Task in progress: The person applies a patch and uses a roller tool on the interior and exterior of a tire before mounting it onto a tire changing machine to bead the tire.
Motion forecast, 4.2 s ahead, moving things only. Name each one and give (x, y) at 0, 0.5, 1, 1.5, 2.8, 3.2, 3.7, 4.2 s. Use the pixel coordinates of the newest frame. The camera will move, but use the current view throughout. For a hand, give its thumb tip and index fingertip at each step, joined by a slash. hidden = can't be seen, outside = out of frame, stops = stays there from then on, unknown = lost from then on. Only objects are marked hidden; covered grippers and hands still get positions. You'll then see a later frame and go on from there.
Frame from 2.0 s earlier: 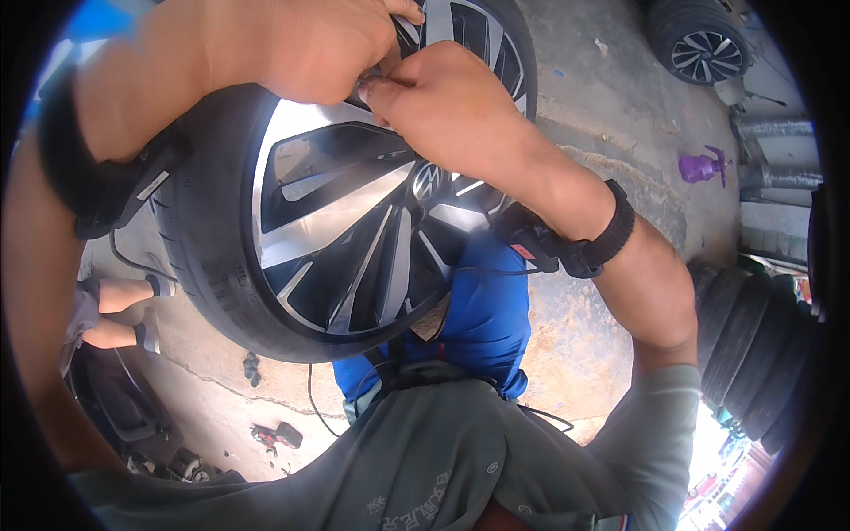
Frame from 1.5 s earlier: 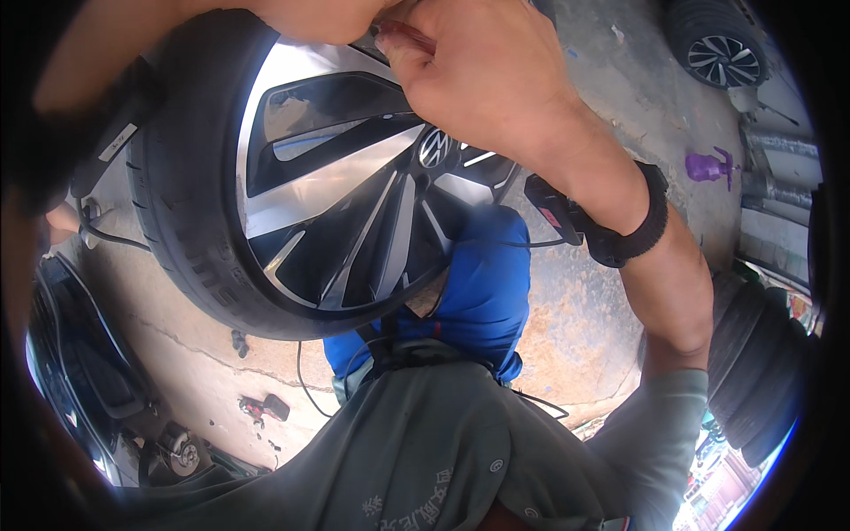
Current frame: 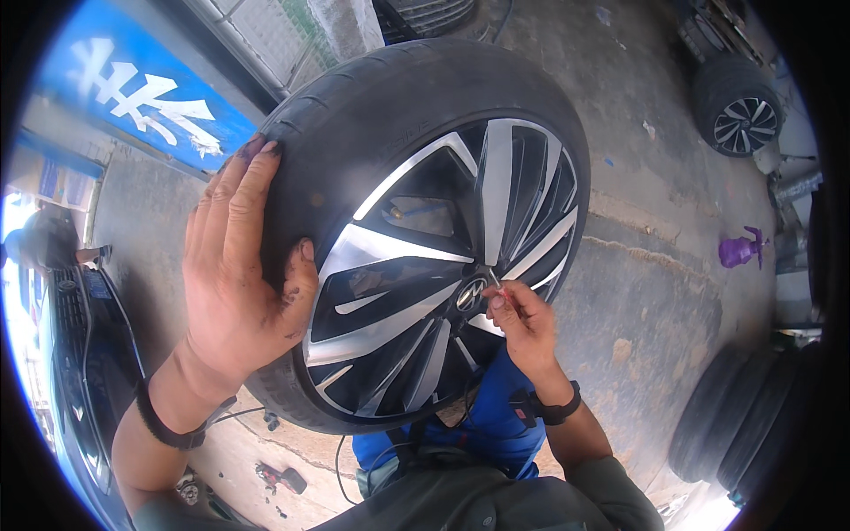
tire on black-and-silver alloy wheel: (418, 239) (414, 256) (456, 265) (449, 263) (431, 268) (429, 262) (436, 246) (423, 248)
small red-handled valve tool: (499, 285) (480, 307) (473, 311) (470, 335) (494, 346) (498, 359) (529, 381) (521, 441)
left hand: (278, 246)/(269, 144) (273, 239)/(260, 147) (260, 205)/(250, 134) (258, 208)/(245, 138) (294, 219)/(268, 145) (287, 218)/(268, 148) (282, 234)/(269, 153) (301, 320)/(286, 244)
right hand: (493, 297)/(486, 292) (478, 314)/(466, 310) (479, 332)/(478, 318) (472, 349)/(476, 340) (491, 356)/(495, 349) (496, 367)/(500, 364) (526, 387)/(530, 382) (524, 452)/(530, 445)

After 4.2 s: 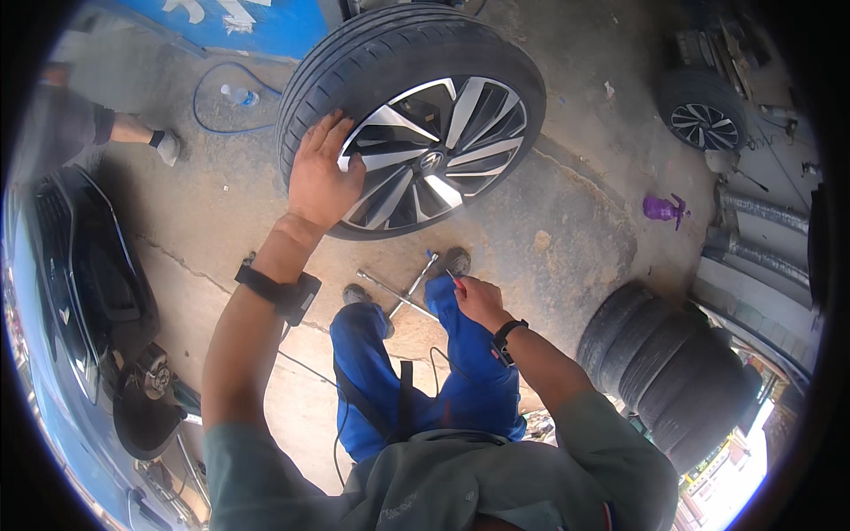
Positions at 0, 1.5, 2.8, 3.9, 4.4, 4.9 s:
tire on black-and-silver alloy wheel: (414, 126) (420, 153) stops
left hand: (347, 155)/(349, 112) (388, 380)/(375, 383) (603, 12)/(583, 7) (732, 77)/(727, 72) (736, 124)/(738, 126) (736, 121)/(740, 127)
right hand: (457, 288)/(461, 285) (671, 344)/(663, 340) (730, 224)/(723, 222) (742, 175)/(735, 174) (768, 190)/(761, 199) (761, 194)/(755, 189)

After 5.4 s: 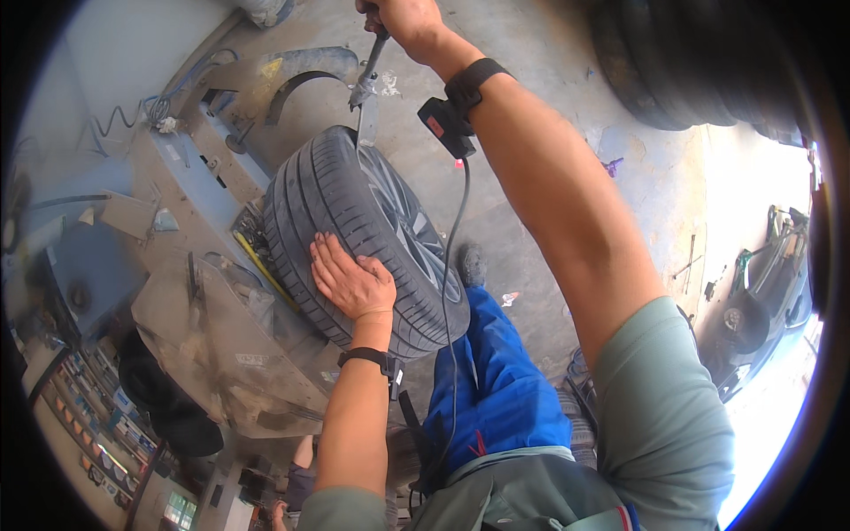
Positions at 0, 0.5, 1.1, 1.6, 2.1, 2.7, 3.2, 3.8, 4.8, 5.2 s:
tire on black-and-silver alloy wheel: (365, 242) (361, 248) (365, 243) (366, 244) (367, 246) (365, 249) (362, 250) (357, 260) (356, 256) (360, 252)
bead breaker arm with blade and handle: (363, 92) (357, 95) (357, 92) (360, 91) (361, 91) (359, 94) (358, 99) (345, 129) (351, 144) (361, 112)
left hand: (361, 258)/(329, 234) (367, 257)/(332, 233) (366, 257)/(333, 233) (365, 260)/(331, 236) (362, 258)/(330, 236) (356, 262)/(324, 240) (354, 271)/(323, 247) (354, 285)/(327, 259) (351, 280)/(323, 255) (356, 268)/(327, 243)
right hand: (360, 3)/(366, 15) outside/(384, 13) outside/(386, 13) (378, 2)/(384, 19) outside/(368, 18) (350, 5)/(345, 20) (343, 16)/(333, 33) (516, 128)/(476, 114) (321, 88)/(320, 88) (361, 63)/(358, 64)

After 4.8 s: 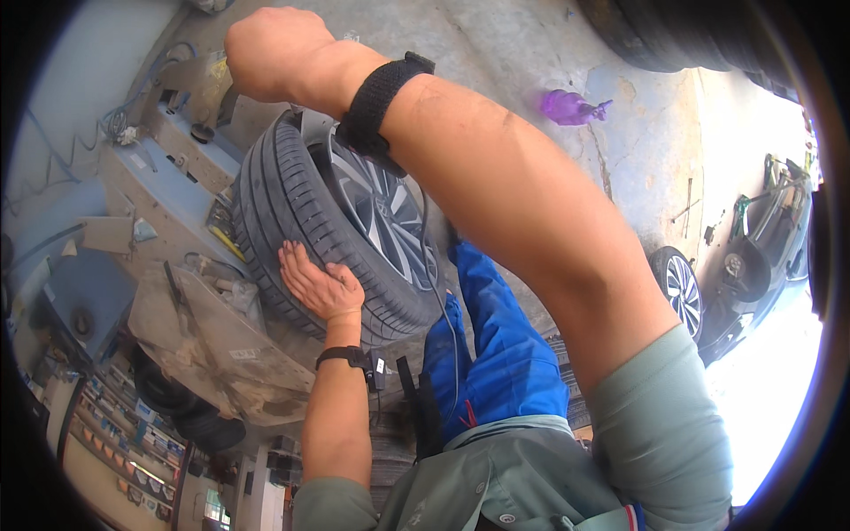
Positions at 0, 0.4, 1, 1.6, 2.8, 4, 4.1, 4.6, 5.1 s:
tire on black-and-silver alloy wheel: (339, 228) (345, 222) (343, 214) (338, 205) (329, 203) (336, 229) (333, 230) (371, 248) (349, 229)
bead breaker arm with blade and handle: (308, 119) (316, 82) (334, 54) (331, 38) (337, 21) (332, 35) stops
left hand: (330, 262)/(298, 241) (333, 249)/(299, 227) (332, 251)/(299, 229) (332, 253)/(298, 232) (342, 248)/(305, 227) (346, 351)/(354, 337) (346, 335)/(356, 319) (321, 360)/(325, 347) (260, 286)/(247, 284)
right hand: (257, 71)/(259, 70) (298, 33)/(297, 35) outside outside outside (414, 223)/(415, 230) (414, 219)/(414, 230) (435, 251)/(446, 266) (434, 239)/(437, 241)

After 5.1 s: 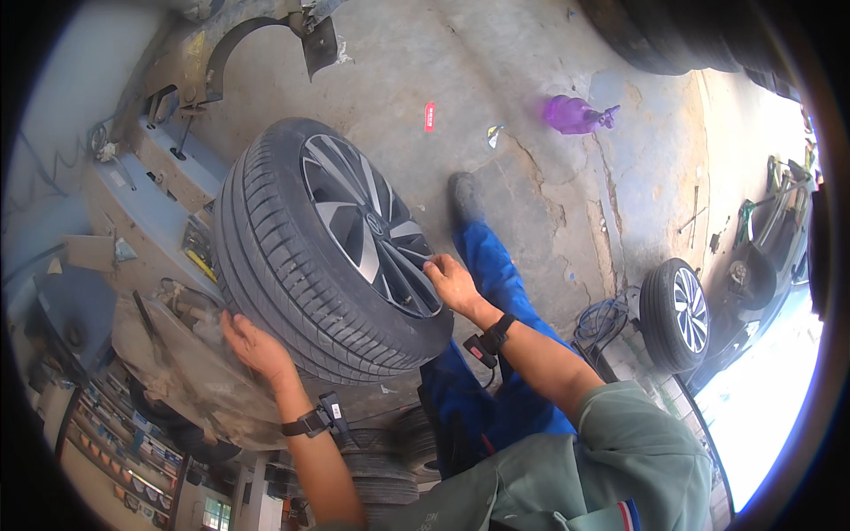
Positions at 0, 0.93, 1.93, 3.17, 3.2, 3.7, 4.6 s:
tire on black-and-silver alloy wheel: (332, 252) (342, 243) (329, 268) (343, 269) (342, 271) (340, 273) (336, 276)
bead breaker arm with blade and handle: (309, 21) (309, 21) (304, 44) (304, 46) (303, 47) (302, 45) (284, 109)
left hand: (235, 315)/(224, 310) (279, 345)/(266, 329) (311, 301)/(275, 268) stops
right hand: (427, 262)/(432, 263) (409, 260)/(419, 263) outside outside outside outside outside

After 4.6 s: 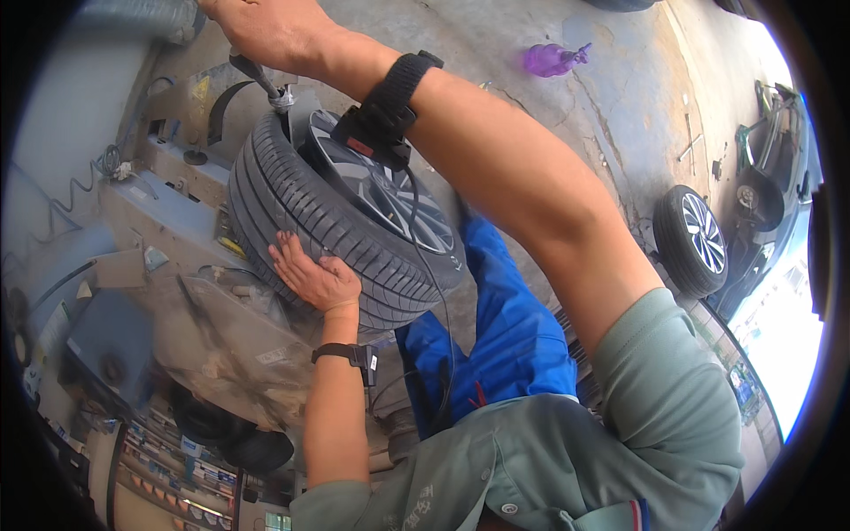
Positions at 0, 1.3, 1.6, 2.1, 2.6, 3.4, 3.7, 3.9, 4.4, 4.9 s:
tire on black-and-silver alloy wheel: (345, 219) (362, 214) (354, 212) (331, 215) (331, 198) (342, 194) (379, 232) (401, 245) (405, 277) (438, 289)
bead breaker arm with blade and handle: (282, 101) (277, 82) (279, 76) (292, 82) (303, 53) (317, 54) (303, 76) stops
left hand: (324, 254)/(291, 230) (308, 244)/(281, 215) (311, 246)/(284, 217) (321, 244)/(290, 218) (330, 219)/(302, 190) (336, 254)/(308, 233) (349, 287)/(316, 270) (373, 289)/(340, 274) (431, 316)/(409, 310) (387, 354)/(359, 354)
right hand: outside/(221, 9) (224, 18)/(223, 22) (216, 12)/(214, 17) (247, 6)/(253, 13) outside outside (433, 4)/(452, 5) (460, 159)/(464, 157) (383, 284)/(399, 229) (459, 329)/(469, 276)

